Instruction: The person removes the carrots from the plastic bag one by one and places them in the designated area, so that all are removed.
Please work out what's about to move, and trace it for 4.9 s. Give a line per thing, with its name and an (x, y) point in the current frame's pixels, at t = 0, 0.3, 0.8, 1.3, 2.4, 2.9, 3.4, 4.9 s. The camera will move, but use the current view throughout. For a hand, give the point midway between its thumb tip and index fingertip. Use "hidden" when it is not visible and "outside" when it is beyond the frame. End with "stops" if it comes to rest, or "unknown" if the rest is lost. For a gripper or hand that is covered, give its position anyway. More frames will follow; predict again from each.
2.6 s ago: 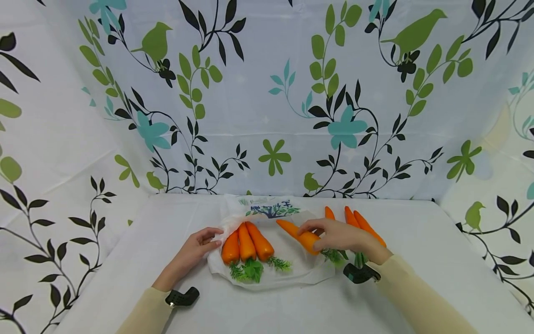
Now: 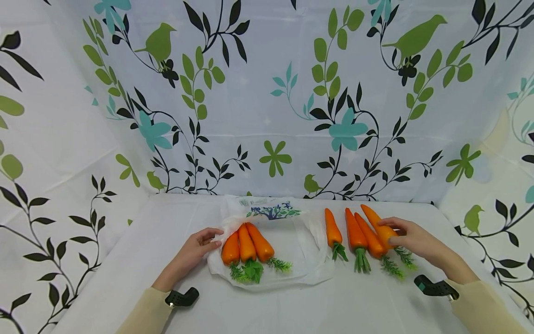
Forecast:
right hand: (376, 232) (379, 234) (380, 239) (380, 241) (363, 225) (326, 232) (299, 231) (254, 250)

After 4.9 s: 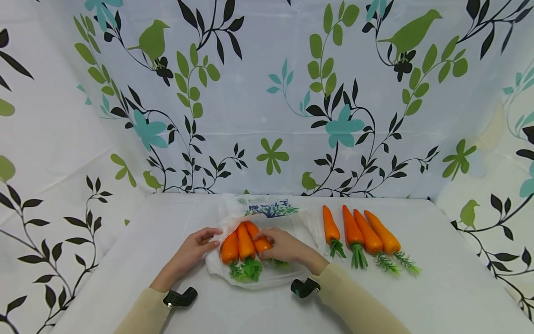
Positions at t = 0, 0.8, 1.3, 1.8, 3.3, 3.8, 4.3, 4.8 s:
deep orange carrot with feathery leaves: (259, 239) (264, 239) (264, 238) (265, 238) (289, 239) (301, 238) (315, 241) (333, 242)
right hand: (252, 248) (257, 244) (260, 242) (262, 241) (285, 245) (299, 246) (312, 247) (332, 251)

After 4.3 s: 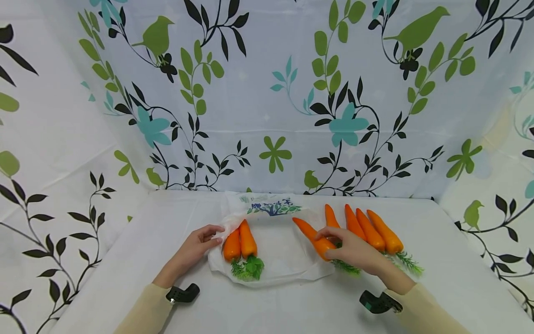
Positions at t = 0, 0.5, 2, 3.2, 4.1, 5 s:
deep orange carrot with feathery leaves: (317, 239) (335, 241) (400, 237) (413, 238) (402, 238) (404, 237)
right hand: (315, 246) (335, 250) (396, 243) (410, 241) (402, 242) (403, 240)

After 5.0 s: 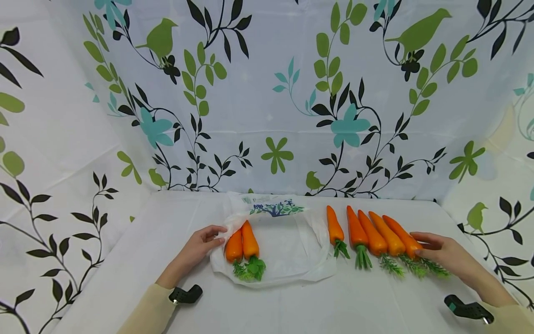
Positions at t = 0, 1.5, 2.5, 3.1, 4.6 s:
right hand: (405, 242) (356, 233) (286, 235) (261, 235) (244, 244)

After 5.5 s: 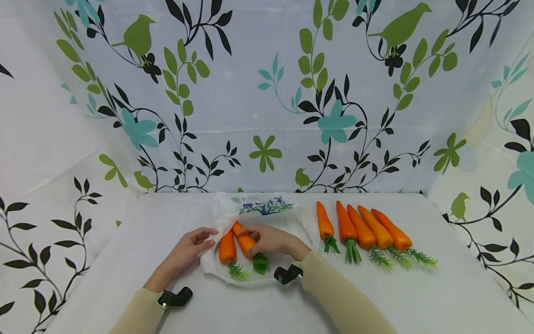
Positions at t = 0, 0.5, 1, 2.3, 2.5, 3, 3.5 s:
orange carrot with broad leaves: (245, 240) (247, 240) (251, 239) (281, 236) (288, 237) (313, 239) (344, 242)
right hand: (238, 245) (242, 244) (246, 243) (278, 241) (284, 242) (309, 246) (338, 245)

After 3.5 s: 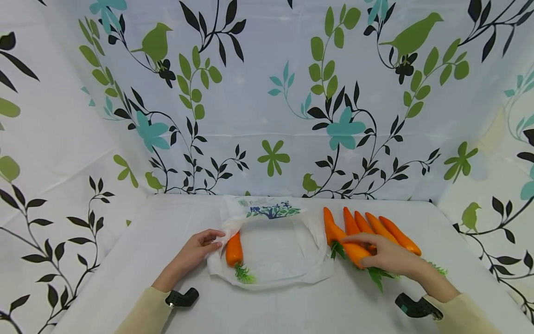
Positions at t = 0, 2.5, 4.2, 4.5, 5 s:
orange carrot with broad leaves: (351, 248) hidden (419, 243) stops

